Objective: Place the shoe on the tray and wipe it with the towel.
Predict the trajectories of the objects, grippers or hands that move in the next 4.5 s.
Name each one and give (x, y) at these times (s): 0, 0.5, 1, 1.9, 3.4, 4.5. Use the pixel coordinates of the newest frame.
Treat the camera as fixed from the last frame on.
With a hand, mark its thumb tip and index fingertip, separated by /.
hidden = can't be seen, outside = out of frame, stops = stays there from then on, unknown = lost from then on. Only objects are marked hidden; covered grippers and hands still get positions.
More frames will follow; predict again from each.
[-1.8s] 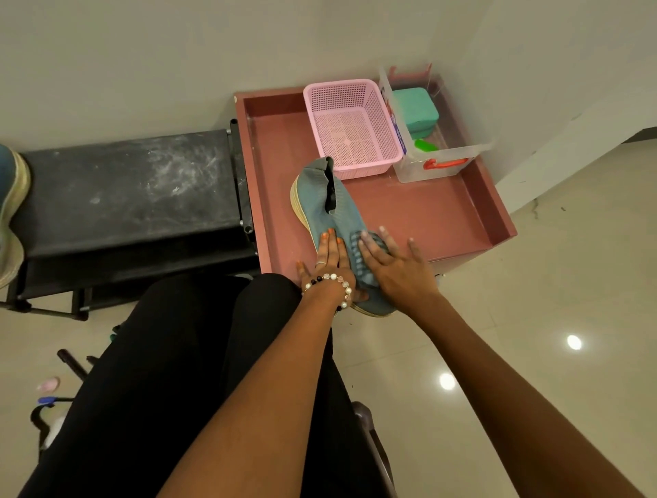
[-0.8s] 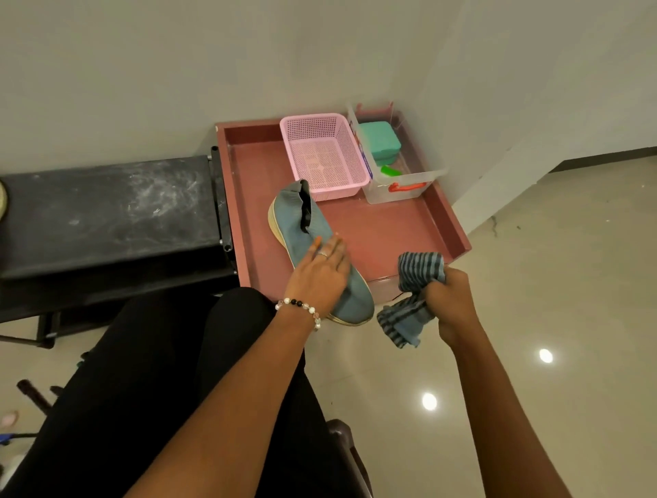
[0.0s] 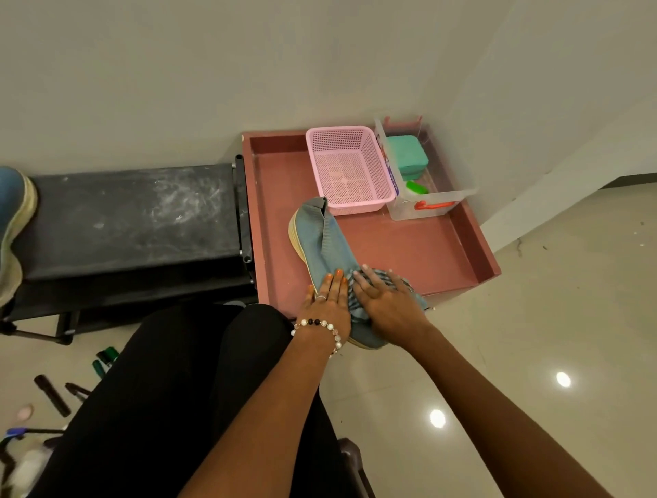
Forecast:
blue striped towel: (382, 293) (380, 291) (376, 290) (365, 289) (373, 296) (394, 320)
left hand: (336, 306)/(342, 272) (340, 310)/(340, 273) (340, 312)/(341, 273) (349, 311)/(344, 274) (344, 310)/(339, 277) (342, 309)/(344, 272)
right hand: (366, 308)/(351, 276) (366, 315)/(358, 274) (370, 310)/(356, 271) (363, 295)/(348, 260) (378, 316)/(358, 280) (387, 306)/(378, 301)

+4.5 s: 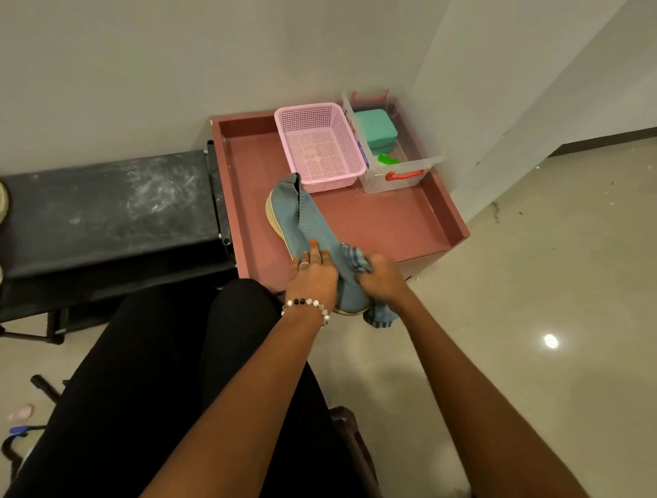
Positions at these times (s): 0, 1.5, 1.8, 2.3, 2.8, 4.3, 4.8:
blue slip-on shoe: (313, 244) (329, 232) (328, 231) (329, 230) (328, 230) (329, 235) (328, 236)
blue striped towel: (370, 285) (382, 277) (323, 260) (328, 255) (326, 257) (357, 237) (353, 246)
left hand: (320, 279)/(320, 245) (289, 264)/(295, 246) (278, 265)/(275, 234) stops
right hand: (362, 273)/(354, 270) (386, 274)/(382, 267) (317, 272)/(303, 260) (316, 271)/(310, 240) (313, 264)/(319, 236) (361, 259)/(351, 227) (369, 263)/(344, 233)

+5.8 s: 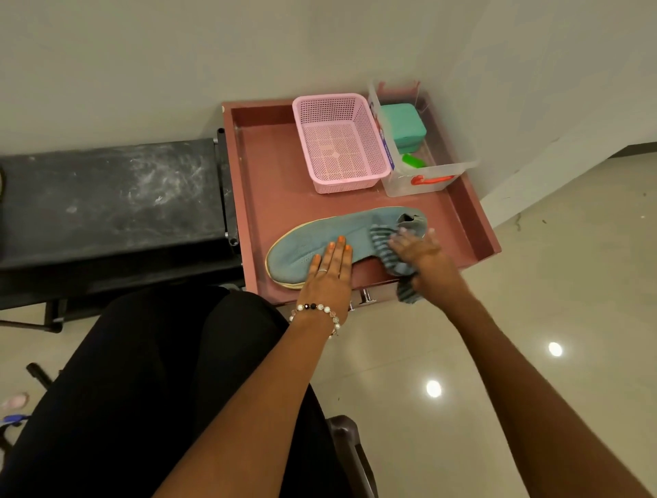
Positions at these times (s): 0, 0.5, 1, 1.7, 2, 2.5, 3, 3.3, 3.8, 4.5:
blue striped towel: (396, 257) (412, 247) (401, 263) (419, 247) (391, 266) (398, 273) (406, 250) (409, 248) (413, 244) (406, 259)
right hand: (420, 275)/(396, 241) (423, 266)/(409, 244) (374, 263)/(366, 251) (421, 252)/(409, 245) (407, 270)/(389, 245) (417, 261)/(396, 244) (386, 250)/(406, 232) (429, 260)/(405, 236) (435, 263)/(415, 242) (382, 262)/(384, 239)

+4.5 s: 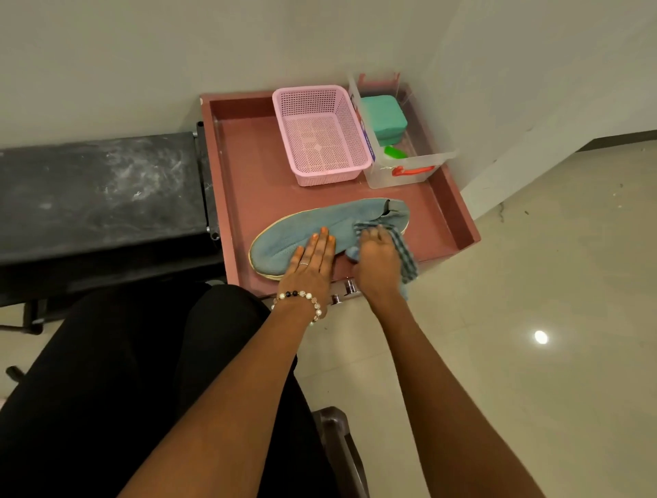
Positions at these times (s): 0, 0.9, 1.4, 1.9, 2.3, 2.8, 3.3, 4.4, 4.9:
blue slip-on shoe: (328, 233) (327, 233) (327, 230) (327, 231) (327, 232) (327, 231) (327, 231) (338, 247) (341, 230)
blue striped towel: (388, 249) (394, 229) (444, 206) (385, 209) (406, 215) (366, 238) (395, 226) (403, 239) (323, 234)
left hand: (317, 282)/(327, 230) (317, 288)/(326, 230) (315, 288)/(327, 230) (317, 287)/(326, 231) (315, 286)/(326, 229) (316, 288)/(326, 233) (318, 288)/(326, 230) (299, 287)/(307, 237) (277, 260)/(281, 213)
right hand: (364, 253)/(367, 231) (371, 235)/(391, 229) (443, 200)/(467, 203) (374, 220)/(389, 204) (416, 226)/(416, 214) (377, 230)/(362, 224) (368, 250)/(390, 224) (411, 247)/(411, 221) (328, 266)/(312, 241)

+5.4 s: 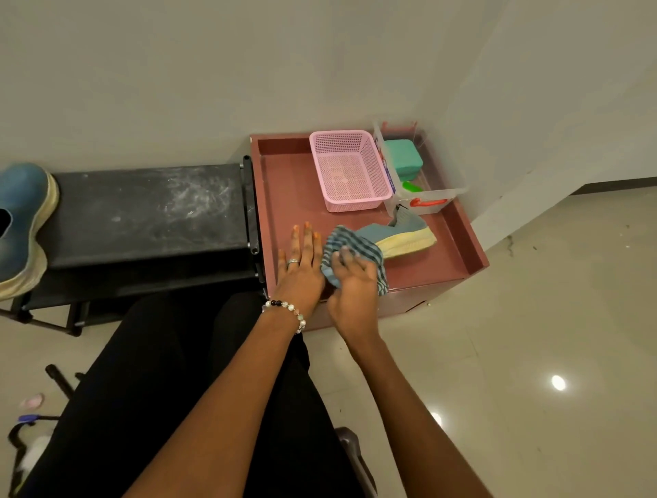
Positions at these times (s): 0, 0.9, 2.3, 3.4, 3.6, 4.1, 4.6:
blue slip-on shoe: (368, 244) (365, 238) (366, 241) (366, 251) (360, 255) (353, 265) (352, 266)
blue striped towel: (353, 257) (351, 254) (432, 235) (413, 294) (455, 275) (419, 239) (424, 241)
left hand: (315, 272)/(313, 230) (306, 272)/(325, 226) (308, 270)/(331, 226) (304, 281)/(326, 251) (314, 264)/(325, 248) (308, 273)/(318, 242) (309, 271)/(319, 243)
right hand: (342, 289)/(338, 257) (357, 279)/(344, 255) (420, 233)/(425, 230) (433, 305)/(421, 287) (480, 260)/(472, 260) (417, 250)/(422, 225) (393, 272)/(385, 246)

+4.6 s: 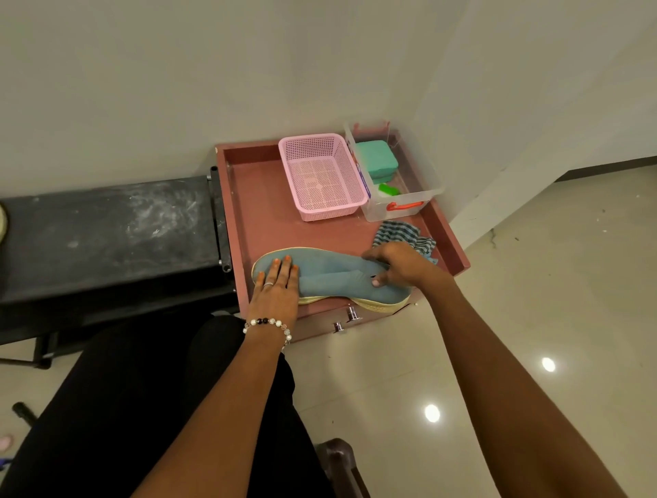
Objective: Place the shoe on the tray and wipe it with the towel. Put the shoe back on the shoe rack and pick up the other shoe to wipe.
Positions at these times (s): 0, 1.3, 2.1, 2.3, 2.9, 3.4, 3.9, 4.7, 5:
blue slip-on shoe: (331, 277) (212, 277) (63, 238) stops
blue slip-on shoe: (2, 222) (2, 222) (2, 222) (2, 222) outside outside outside (343, 254) (327, 247)
left hand: (284, 288)/(293, 256) (168, 319)/(186, 319) (3, 244)/(3, 233) outside outside outside outside (290, 263)/(275, 232) (284, 277)/(269, 236)
right hand: (372, 282)/(363, 254) (243, 285)/(256, 294) (68, 234)/(77, 252) (3, 213)/(12, 231) outside outside outside (339, 276)/(336, 265) (316, 269)/(317, 254)

